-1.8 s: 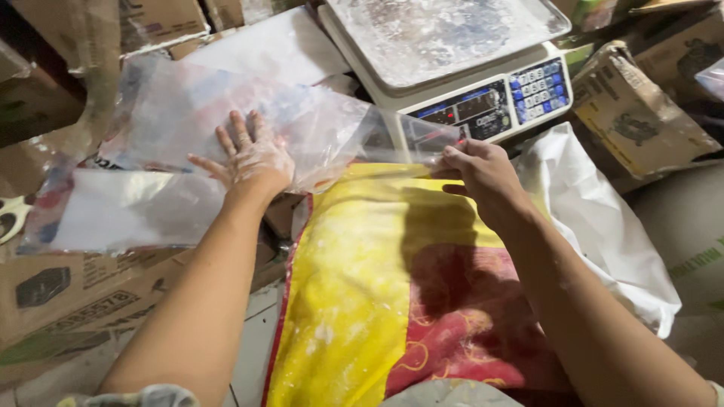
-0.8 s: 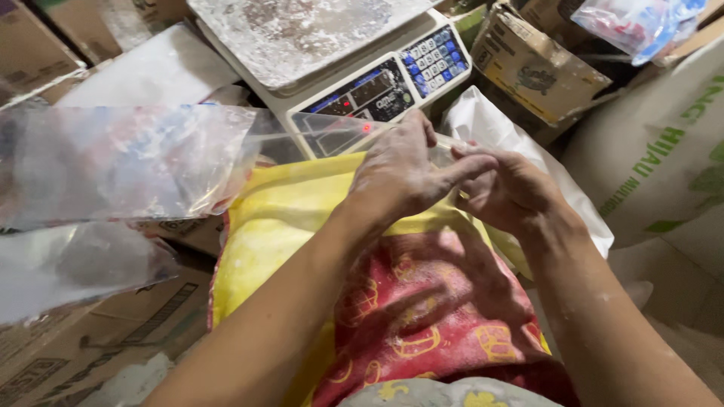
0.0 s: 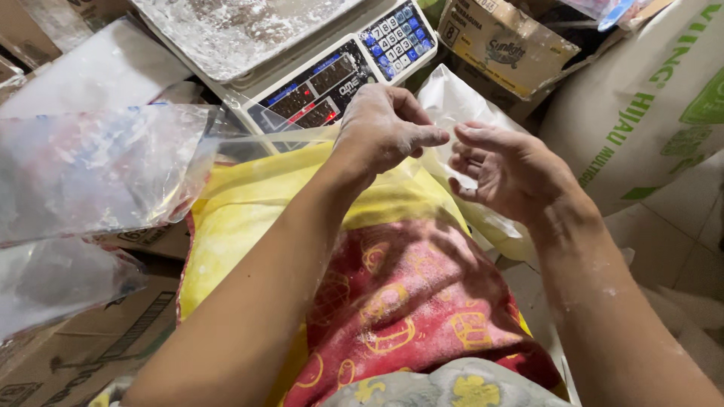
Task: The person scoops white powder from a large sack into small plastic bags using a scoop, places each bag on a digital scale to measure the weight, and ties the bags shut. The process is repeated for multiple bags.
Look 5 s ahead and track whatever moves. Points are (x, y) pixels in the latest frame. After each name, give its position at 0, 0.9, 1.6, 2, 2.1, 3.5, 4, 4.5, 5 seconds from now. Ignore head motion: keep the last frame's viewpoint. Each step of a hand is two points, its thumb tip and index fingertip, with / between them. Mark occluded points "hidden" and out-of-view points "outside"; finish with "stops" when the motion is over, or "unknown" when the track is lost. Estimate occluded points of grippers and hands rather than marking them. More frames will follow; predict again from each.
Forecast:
small clear plastic bag: (317, 145) (322, 124) (446, 133) (485, 124) (482, 123) (434, 90) (431, 101) (433, 97) (436, 90)
left hand: (446, 135)/(426, 133) (406, 100)/(392, 97) (395, 105)/(397, 97) (492, 147)/(440, 95) (476, 130)/(430, 87) (389, 96)/(397, 72) (393, 102)/(399, 81) (394, 99)/(401, 81) (397, 93)/(405, 74)
right hand: (463, 128)/(459, 128) (464, 160)/(455, 158) (503, 146)/(513, 142) (588, 82)/(558, 84) (559, 89)/(550, 85) (466, 159)/(464, 159) (435, 176)/(430, 193) (449, 201)/(468, 188) (449, 209)/(466, 178)

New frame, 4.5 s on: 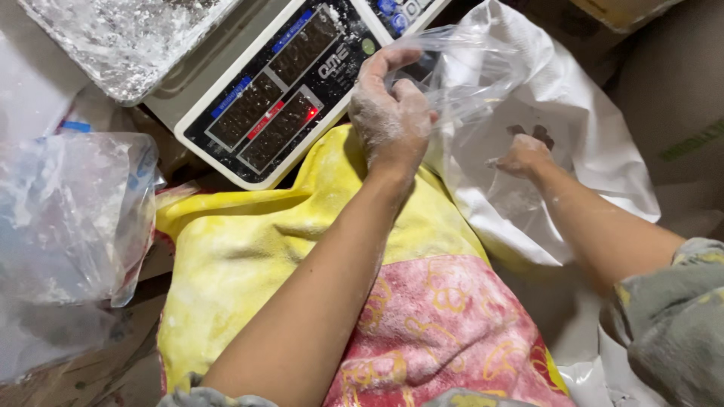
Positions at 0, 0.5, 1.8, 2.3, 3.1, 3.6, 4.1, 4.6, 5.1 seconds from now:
small clear plastic bag: (466, 81) (473, 68) (474, 65) (485, 70) (478, 64) (471, 90) (482, 104) (492, 66) (488, 53)
translucent white plastic scoop: (518, 187) (515, 199) (502, 204) (501, 190) (511, 195) (493, 194) (511, 188) (548, 158) (675, 95)
left hand: (402, 88)/(415, 53) (409, 74)/(422, 38) (411, 63)/(424, 25) (413, 63)/(428, 28) (410, 66)/(423, 31) (411, 98)/(428, 66) (416, 119)/(446, 71) (432, 86)/(460, 3) (504, 55)/(501, 69)
right hand: (487, 165)/(515, 143) (486, 171)/(515, 129) (471, 185)/(474, 174) (487, 176)/(490, 152) (493, 189)/(493, 159) (497, 208)/(502, 176) (527, 182)/(524, 166) (606, 163)/(611, 154) outside

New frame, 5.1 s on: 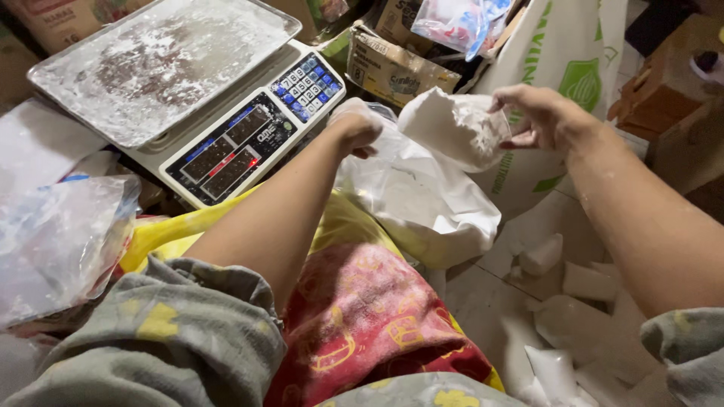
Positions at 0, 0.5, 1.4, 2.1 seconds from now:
small clear plastic bag: (368, 130) (391, 144) (411, 165) (391, 174)
translucent white plastic scoop: (455, 128) (463, 107) (443, 86) (435, 113)
left hand: (376, 129)/(378, 138) (428, 120)/(431, 127) (422, 113)/(442, 97) (388, 141)/(391, 114)
right hand: (494, 108)/(494, 111) (462, 84)/(490, 81) (413, 97)/(468, 53) (437, 102)/(465, 61)

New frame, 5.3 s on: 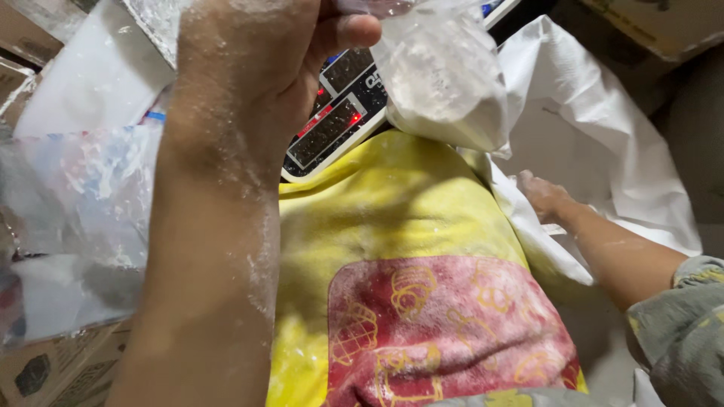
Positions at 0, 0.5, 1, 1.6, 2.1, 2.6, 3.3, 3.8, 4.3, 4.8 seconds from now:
small clear plastic bag: (441, 77) (460, 101) (479, 100) (496, 87) (521, 109) (531, 112) (530, 115) (530, 110) (523, 94) (520, 100)
translucent white plastic scoop: hidden (565, 207) (605, 173) outside outside outside outside outside outside hidden
left hand: outside (380, 37)/(398, 8) (416, 80)/outside outside outside outside (661, 2)/outside (602, 13)/outside outside outside
right hand: (510, 210)/(526, 185) (567, 202)/(567, 200) (668, 171)/(661, 172) outside outside outside outside outside outside (566, 194)/(574, 146)

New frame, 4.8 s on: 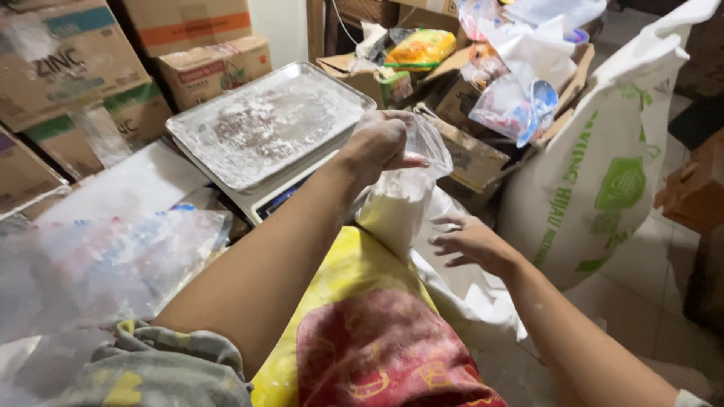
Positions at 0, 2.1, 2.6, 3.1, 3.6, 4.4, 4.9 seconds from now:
small clear plastic bag: (402, 192) (266, 102) (265, 103) (251, 98) stops
left hand: (401, 134)/(417, 115) (229, 13)/(242, 25) (222, 24)/(228, 42) (226, 148)/(226, 143) (148, 221)/(174, 232) (220, 222)/(217, 214) (351, 197)/(352, 194)
right hand: (435, 238)/(433, 223) (319, 142)/(331, 126) (316, 121)/(324, 108) (283, 169)/(281, 162) (254, 249)/(251, 243) (310, 225)/(308, 219) (424, 188)/(420, 187)

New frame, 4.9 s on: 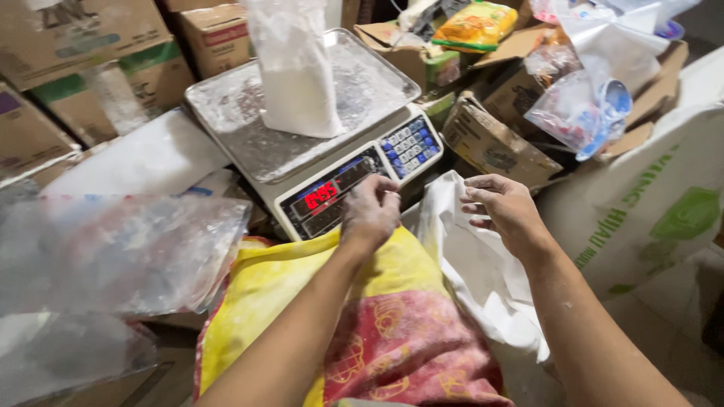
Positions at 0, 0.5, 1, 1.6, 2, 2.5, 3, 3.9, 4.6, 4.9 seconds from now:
blue plastic spoon: (609, 113) (609, 113) (624, 112) (625, 121) (539, 218) (476, 227) (461, 235) hidden (460, 227) (474, 236)
left hand: (393, 191)/(394, 188) (470, 239)/(443, 219) (460, 254)/(451, 239) (458, 239)/(439, 225) (454, 233)/(416, 215) (451, 227)/(411, 205) (433, 217)/(420, 200) (438, 220)/(424, 204) (445, 222)/(433, 205) (443, 221)/(432, 205)
right hand: (471, 189)/(466, 187) (567, 156)/(582, 148) (598, 129)/(581, 144) (578, 176)/(572, 180) (537, 280)/(534, 288) (485, 259)/(484, 267) (468, 267)/(469, 275) (452, 263)/(455, 273) (473, 252)/(470, 263) (493, 258)/(488, 268)

